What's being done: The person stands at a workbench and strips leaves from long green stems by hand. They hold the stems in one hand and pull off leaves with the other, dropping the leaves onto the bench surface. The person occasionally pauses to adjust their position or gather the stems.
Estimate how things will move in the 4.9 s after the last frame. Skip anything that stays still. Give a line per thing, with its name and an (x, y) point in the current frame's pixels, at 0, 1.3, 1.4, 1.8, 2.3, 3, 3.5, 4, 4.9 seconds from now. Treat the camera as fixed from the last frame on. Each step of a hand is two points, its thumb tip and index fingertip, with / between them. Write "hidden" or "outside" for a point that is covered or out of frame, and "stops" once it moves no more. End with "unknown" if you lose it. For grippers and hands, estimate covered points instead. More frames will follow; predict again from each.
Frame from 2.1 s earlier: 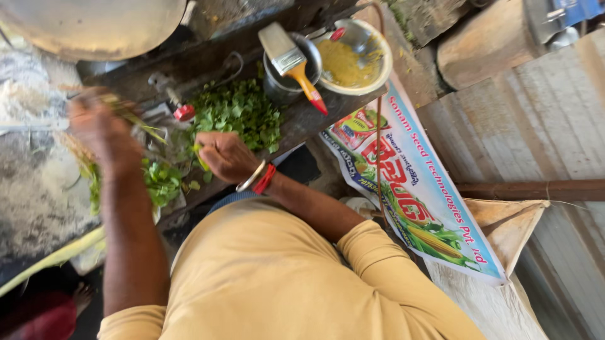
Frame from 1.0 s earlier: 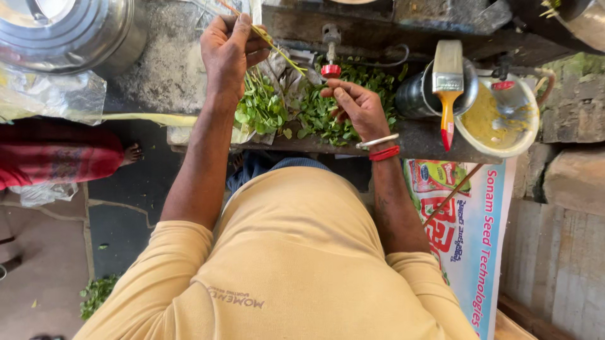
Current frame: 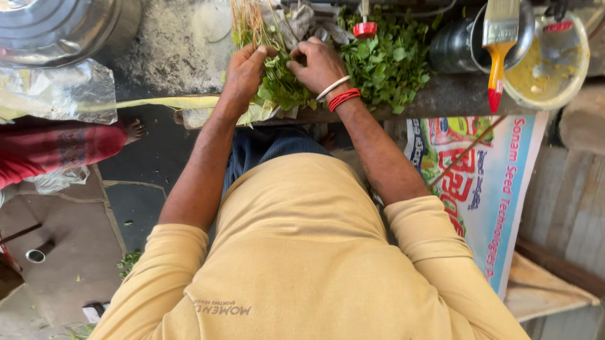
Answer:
handful of green stems with roots: (257, 49) (265, 51) (268, 32) (253, 40) (279, 23) (251, 39) (262, 42) (279, 55) (277, 12)
leafy sprig with root: hidden (331, 56) (333, 38) (353, 26) hidden hidden hidden hidden hidden
left hand: (262, 48)/(273, 53) (284, 45)/(281, 33) (286, 48)/(284, 38) (275, 45)/(275, 42) (276, 24)/(295, 29) (254, 46)/(264, 56) (265, 46)/(277, 59) (288, 48)/(294, 56) outside/(283, 19)
right hand: (288, 66)/(296, 59) (346, 40)/(337, 43) (340, 45)/(331, 47) (370, 19)/(362, 20) (289, 36)/(296, 17) (302, 55)/(303, 49) (310, 52)/(301, 58) (315, 83)/(301, 88) (377, 69)/(367, 80)

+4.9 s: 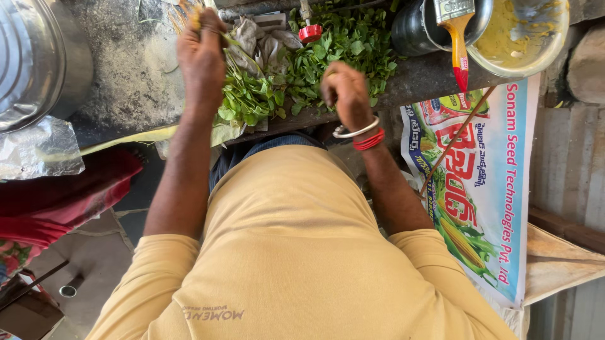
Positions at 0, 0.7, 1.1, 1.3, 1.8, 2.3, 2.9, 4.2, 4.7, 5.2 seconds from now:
handful of green stems with roots: (216, 33) (194, 69) (216, 73) (214, 75) (210, 75) (217, 29) (214, 40) (157, 76) (196, 71) (207, 63)
left hand: (210, 16)/(224, 38) (202, 72)/(214, 70) (222, 76)/(222, 67) (217, 81)/(217, 67) (222, 73)/(217, 90) (228, 34)/(220, 25) (222, 43)/(223, 46) (143, 57)/(149, 65) (195, 52)/(201, 56) (210, 56)/(213, 67)
right hand: (332, 70)/(325, 82) (236, 73)/(249, 70) (251, 65)/(254, 63) (256, 67)/(257, 66) (249, 60)/(249, 59) (251, 67)/(247, 61) (239, 77)/(235, 63) (226, 79)/(207, 80) (237, 89)/(227, 78) (259, 63)/(242, 64)

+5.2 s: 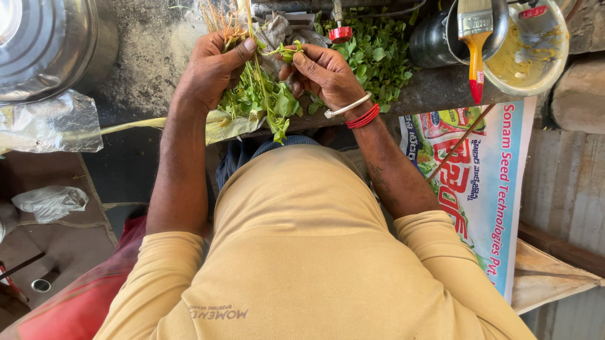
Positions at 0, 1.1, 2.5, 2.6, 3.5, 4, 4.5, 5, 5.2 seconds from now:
handful of green stems with roots: (248, 52) (279, 33) (342, 10) (335, 9) (335, 27) (327, 19) (330, 25) (322, 31) (279, 49)
pile of plucked green leaves: (371, 59) (358, 69) (364, 63) stops
left hand: (252, 45)/(251, 57) (273, 6)/(278, 14) outside outside outside (319, 3)/(317, 15) (338, 17)/(330, 23) (325, 20)/(319, 37) (261, 25)/(264, 36)
right hand: (299, 57)/(280, 56) (374, 55)/(391, 18) (380, 63)/(374, 63) (386, 62)/(380, 68) (384, 75)/(378, 89) (395, 71)/(401, 39) (357, 56)/(347, 46) (359, 57)/(353, 66) (376, 61)/(371, 57)

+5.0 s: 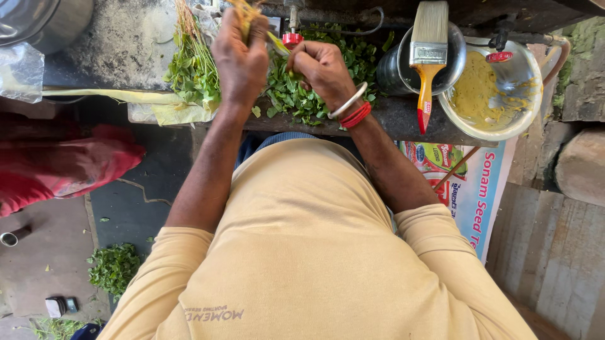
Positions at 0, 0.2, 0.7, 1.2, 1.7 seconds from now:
handful of green stems with roots: (257, 25) (214, 34) (148, 84) (168, 69) (189, 44)
left hand: (258, 14)/(254, 30) (194, 7)/(199, 19) (143, 61)/(151, 61) (182, 52)/(189, 61) (201, 38)/(207, 47)
right hand: (297, 59)/(290, 66) (319, 68)/(315, 63) (220, 71)/(234, 71) (221, 47)/(220, 56) (212, 58)/(212, 69)

